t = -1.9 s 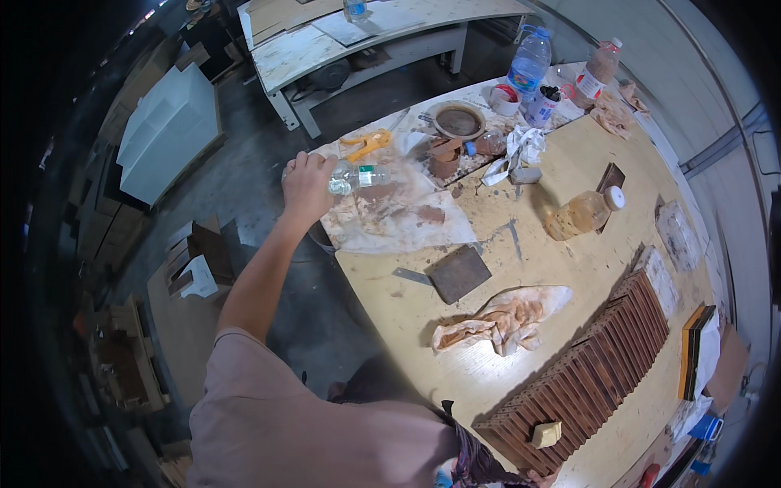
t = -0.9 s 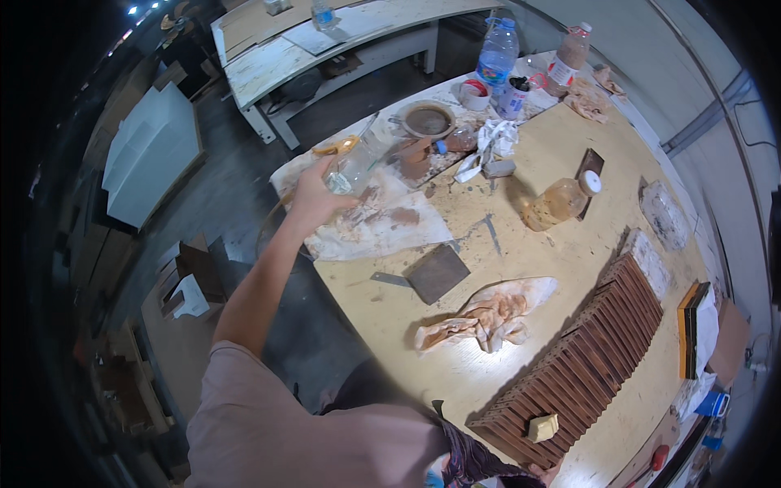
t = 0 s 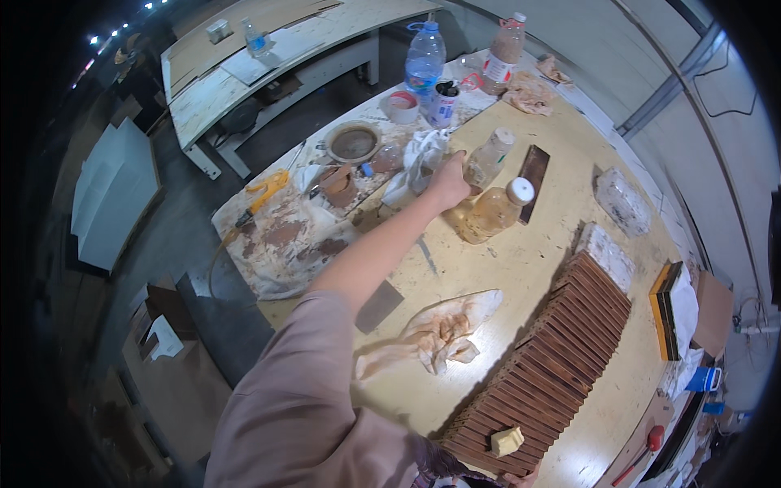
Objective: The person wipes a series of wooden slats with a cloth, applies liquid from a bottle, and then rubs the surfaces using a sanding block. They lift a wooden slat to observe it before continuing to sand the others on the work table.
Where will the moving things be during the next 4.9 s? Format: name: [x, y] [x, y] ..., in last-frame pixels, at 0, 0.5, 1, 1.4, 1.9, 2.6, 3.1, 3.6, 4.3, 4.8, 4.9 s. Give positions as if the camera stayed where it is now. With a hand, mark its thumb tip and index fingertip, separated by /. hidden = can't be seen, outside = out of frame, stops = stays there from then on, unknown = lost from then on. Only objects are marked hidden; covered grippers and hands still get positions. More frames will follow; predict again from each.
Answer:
small putty-stained scraper: [333, 178] [333, 179] [325, 180] [331, 181] [299, 204] [288, 211] [301, 202] [300, 203] hidden hidden hidden
left hand: [474, 190]/[463, 153] [318, 190]/[315, 191] [316, 180]/[314, 177] [317, 178]/[317, 182] [280, 200]/[279, 205] [280, 201]/[286, 198] [291, 181]/[299, 181] [291, 185]/[297, 182] [279, 177]/[286, 170] [401, 304]/[413, 299] [413, 318]/[426, 311]

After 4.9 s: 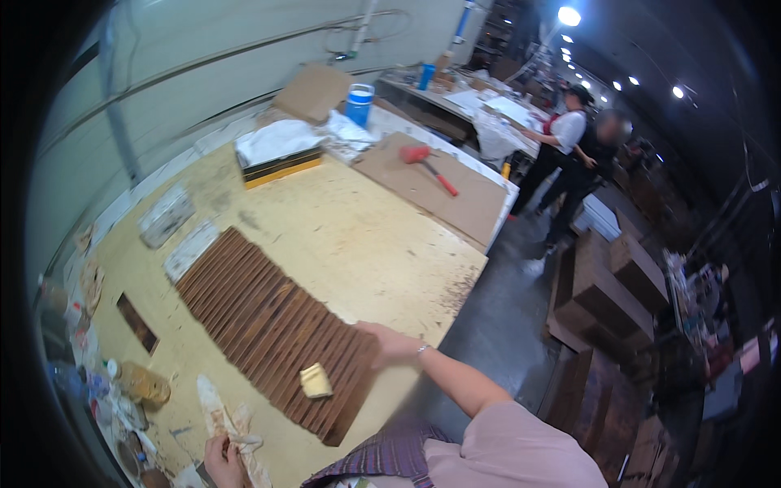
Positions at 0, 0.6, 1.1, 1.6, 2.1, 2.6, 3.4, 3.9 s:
left hand: [231, 450]/[223, 439] [266, 433]/[262, 427] [266, 431]/[263, 429] [270, 435]/[271, 432] [274, 435]/[275, 433] [274, 433]/[269, 431] [269, 432]/[264, 429] [269, 430]/[263, 426]
right hand: [375, 371]/[349, 330] [363, 376]/[336, 329] [361, 378]/[336, 330] [366, 376]/[341, 331] [368, 376]/[341, 331] [365, 377]/[340, 331] stops

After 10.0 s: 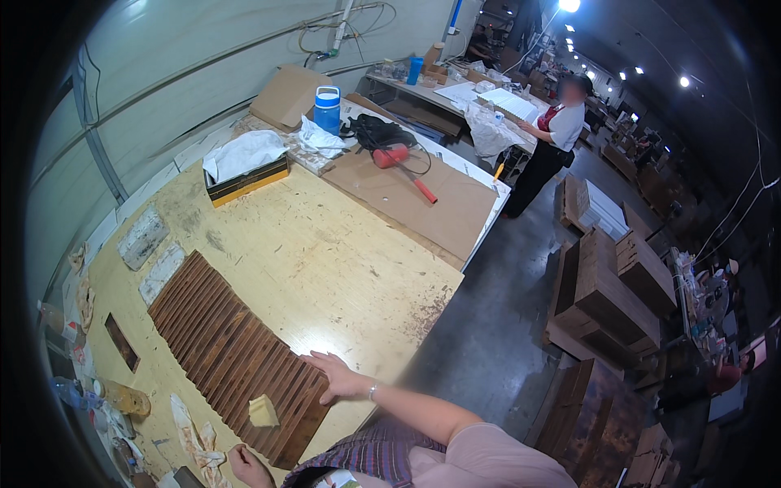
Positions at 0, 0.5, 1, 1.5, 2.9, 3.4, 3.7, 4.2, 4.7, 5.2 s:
left hand: [241, 450]/[240, 447] [241, 450]/[241, 447] [241, 450]/[240, 447] [220, 445]/[220, 440] unknown

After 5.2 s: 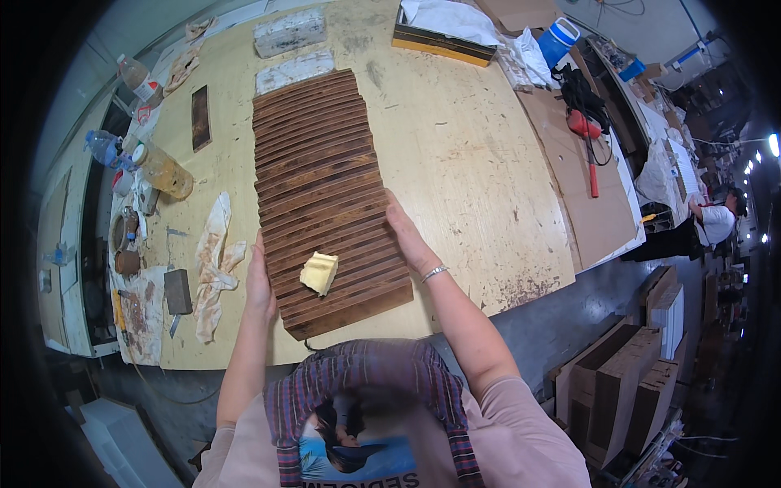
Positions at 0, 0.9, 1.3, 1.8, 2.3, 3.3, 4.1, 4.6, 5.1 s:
yellow sanding sponge block: [318, 273] [319, 272] [372, 222] [365, 214] [371, 201] [299, 212] [362, 231] [380, 206] [387, 232]
left hand: [253, 243]/[266, 227] [324, 287]/[306, 263] [366, 239]/[364, 213] [359, 228]/[350, 205] [370, 216]/[344, 199] [307, 220]/[284, 211] [359, 243]/[344, 226] [388, 223]/[372, 205] [379, 246]/[364, 229]
right hand: [388, 203]/[386, 191] [383, 299]/[403, 237] [380, 295]/[402, 239] [378, 295]/[401, 238] stops

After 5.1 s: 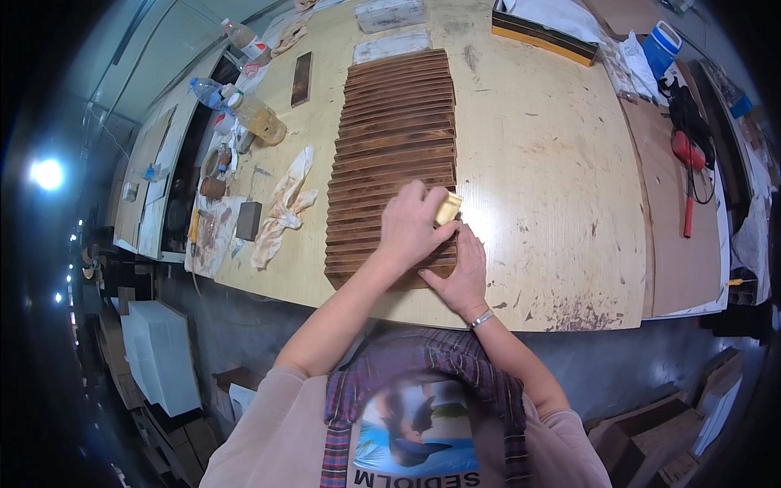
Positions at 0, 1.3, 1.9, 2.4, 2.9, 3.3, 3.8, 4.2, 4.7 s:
yellow sanding sponge block: [447, 209] [421, 230] [410, 224] [444, 223] [419, 223] [440, 208] [433, 218] [374, 226] [453, 245]
left hand: [437, 221]/[424, 201] [394, 248]/[406, 229] [396, 238]/[411, 222] [429, 244]/[436, 225] [432, 232]/[429, 214] [446, 221]/[441, 204] [426, 229]/[420, 211] [388, 233]/[377, 218] [435, 252]/[428, 234]

